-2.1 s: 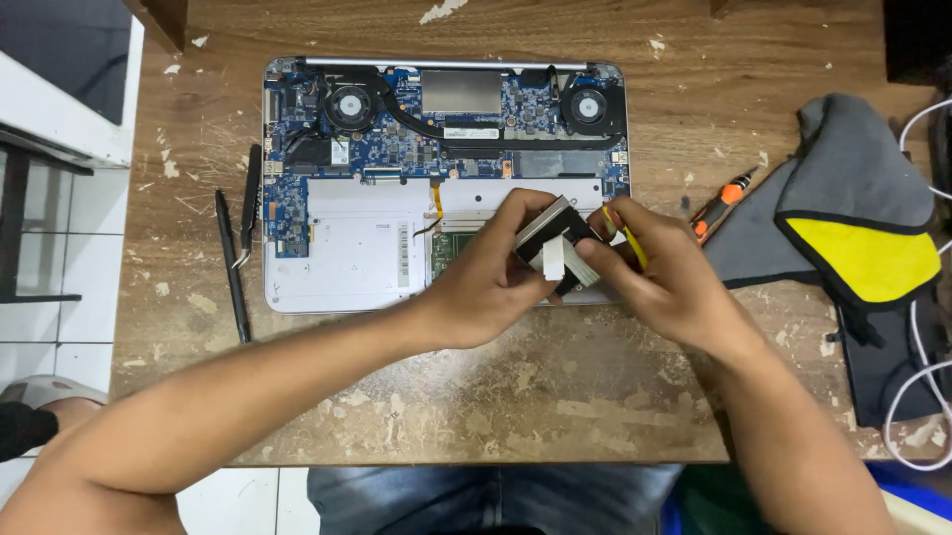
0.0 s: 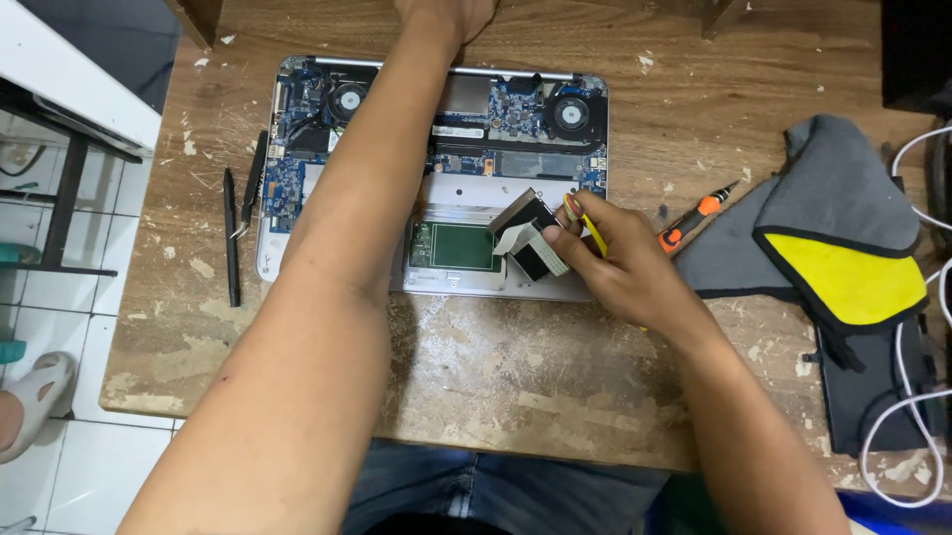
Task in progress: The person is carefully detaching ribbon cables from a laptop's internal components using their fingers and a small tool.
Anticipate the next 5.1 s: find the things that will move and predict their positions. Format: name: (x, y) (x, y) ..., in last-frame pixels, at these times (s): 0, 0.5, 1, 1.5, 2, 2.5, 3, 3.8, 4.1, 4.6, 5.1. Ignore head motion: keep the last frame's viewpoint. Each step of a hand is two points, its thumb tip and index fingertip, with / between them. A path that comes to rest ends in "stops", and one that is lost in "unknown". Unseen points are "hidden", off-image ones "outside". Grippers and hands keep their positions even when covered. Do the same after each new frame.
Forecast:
black hard drive with white ribbon cable: (531, 238) (538, 231) (500, 235) (496, 209) (484, 204) (476, 200) (478, 202) (484, 217) (486, 225) stops
yellow pry tool: (598, 241) (608, 232) (584, 248) (566, 234) (549, 221) (552, 222) (540, 221) (536, 228) (533, 229) (532, 222) (535, 210)
right hand: (554, 227)/(561, 239) (558, 216)/(580, 239) (534, 236)/(540, 247) (565, 213)/(533, 177) (561, 220)/(554, 214) (565, 221)/(556, 209) (552, 222)/(542, 213) (549, 230)/(540, 219) (544, 228)/(532, 217) (540, 223)/(531, 211) (542, 218)/(538, 202)

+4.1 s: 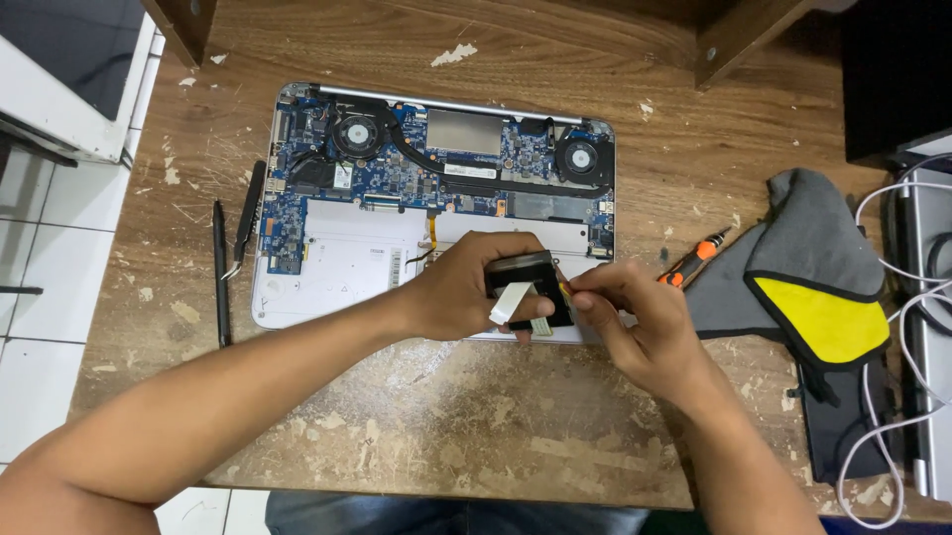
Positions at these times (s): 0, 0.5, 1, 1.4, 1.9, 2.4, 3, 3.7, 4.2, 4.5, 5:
yellow pry tool: (568, 293) (570, 287) (576, 277) (583, 259) (591, 255) (584, 259) (589, 259) (575, 258) (598, 241) (579, 255) (623, 309)
left hand: (557, 308)/(560, 288) (556, 311)/(562, 257) (559, 305)/(579, 255) (554, 315)/(577, 272) (552, 289)/(574, 255) (547, 287)/(577, 259) (549, 284)/(568, 250) (558, 297)/(566, 263) (556, 302)/(569, 261) (557, 294)/(568, 260) (559, 293)/(572, 247)
right hand: (579, 292)/(568, 281) (578, 288)/(569, 276) (582, 284)/(580, 269) (585, 261)/(593, 250) (591, 264)/(596, 246) (589, 271)/(601, 256) (594, 265)/(602, 257) (581, 267)/(585, 261) (602, 252)/(608, 245) (585, 265)/(588, 261) (608, 250)/(610, 236)

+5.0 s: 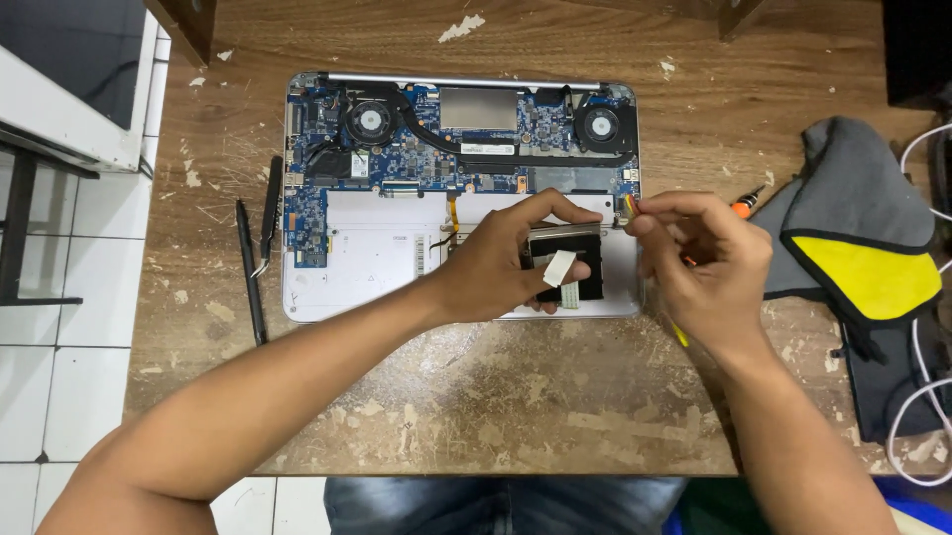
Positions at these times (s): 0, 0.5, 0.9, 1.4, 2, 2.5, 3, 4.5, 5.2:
yellow pry tool: (657, 279) (652, 300) (652, 292) (639, 299) (639, 306) (635, 299) (652, 299) (655, 290) (628, 282)
left hand: (592, 268)/(602, 219) (586, 264)/(591, 225) (584, 265)/(593, 233) (585, 267)/(596, 238) (582, 246)/(589, 214) (585, 263)/(593, 240) (594, 267)/(604, 241) (587, 263)/(595, 241) (584, 272)/(597, 242)
right hand: (639, 219)/(640, 205) (633, 237)/(610, 216) (642, 226)/(627, 206) (624, 234)/(607, 216) (624, 243)/(605, 223) (626, 237)/(607, 217) (635, 230)/(616, 213) (634, 236)/(626, 213) (601, 253)/(601, 221)

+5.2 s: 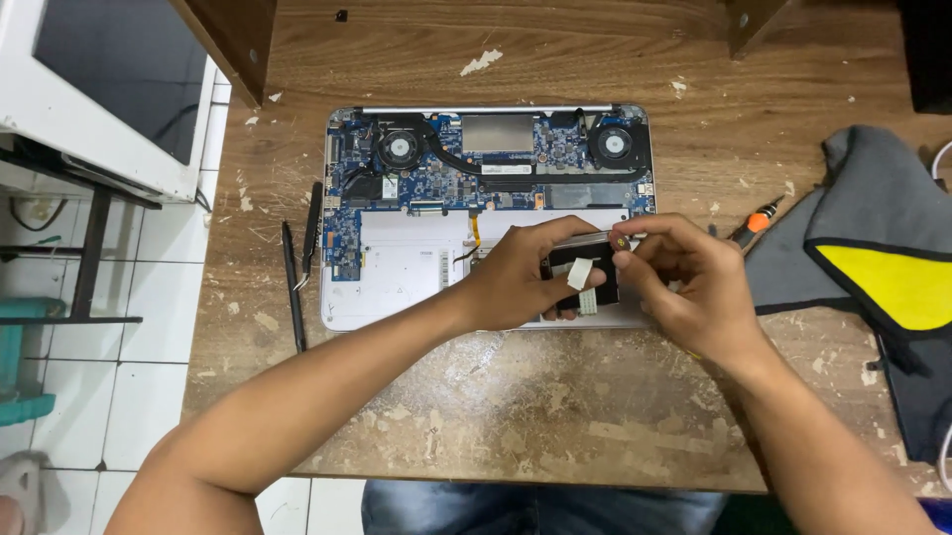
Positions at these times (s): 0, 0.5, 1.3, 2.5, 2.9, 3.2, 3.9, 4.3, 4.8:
yellow pry tool: (643, 290) (659, 303) (663, 301) (664, 301) (659, 303) hidden hidden hidden hidden
right hand: (615, 262)/(614, 232) (624, 263)/(625, 243) (630, 256)/(628, 242) (638, 259)/(625, 247) (635, 259)/(624, 249) (636, 258)/(627, 248) (634, 259)/(625, 251) (639, 255)/(629, 245) (647, 244)/(633, 236)

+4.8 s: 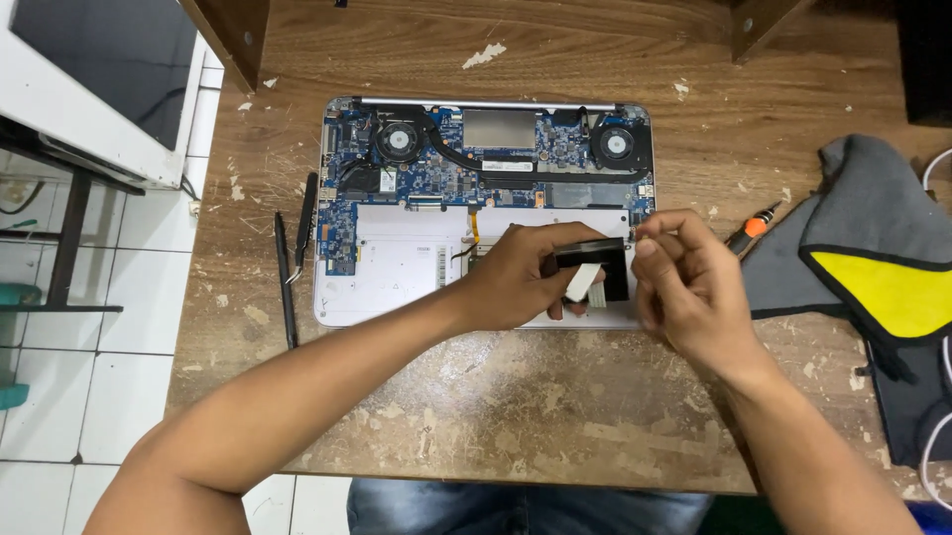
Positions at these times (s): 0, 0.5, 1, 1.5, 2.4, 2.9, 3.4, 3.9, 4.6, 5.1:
yellow pry tool: hidden (671, 307) (664, 300) (653, 301) (652, 284) (653, 299) (649, 309) (660, 304) (650, 303) (642, 275)
left hand: (584, 267)/(621, 253) (579, 262)/(618, 251) (590, 264)/(614, 256) (586, 266)/(617, 249) (595, 272)/(620, 243) (589, 272)/(621, 248) (591, 273)/(620, 246) (597, 264)/(615, 233) (579, 268)/(617, 247) (587, 272)/(620, 252)
right hand: (647, 246)/(633, 237) (649, 245)/(638, 235) (642, 242)/(625, 230) (645, 244)/(623, 235) (619, 256)/(621, 238) (629, 255)/(626, 247) (636, 256)/(627, 251) (647, 244)/(636, 237) (622, 270)/(622, 243) (631, 263)/(629, 261)

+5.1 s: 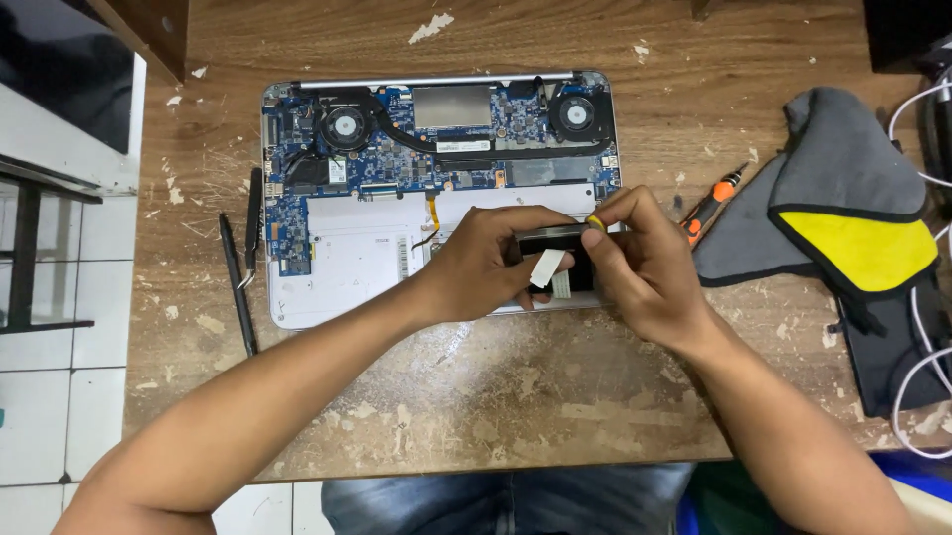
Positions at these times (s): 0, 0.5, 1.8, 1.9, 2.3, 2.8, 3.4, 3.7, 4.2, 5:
yellow pry tool: (610, 253) (615, 288) (619, 274) (616, 274) (617, 277) (618, 283) (623, 269) stops
right hand: (598, 241)/(596, 239) (601, 236)/(594, 239) (599, 230)/(582, 205) (606, 238)/(592, 206) (605, 224)/(603, 220) (612, 227)/(606, 223) (618, 217)/(602, 212) (611, 227)/(596, 217) (600, 228)/(589, 221) (599, 233)/(590, 221)

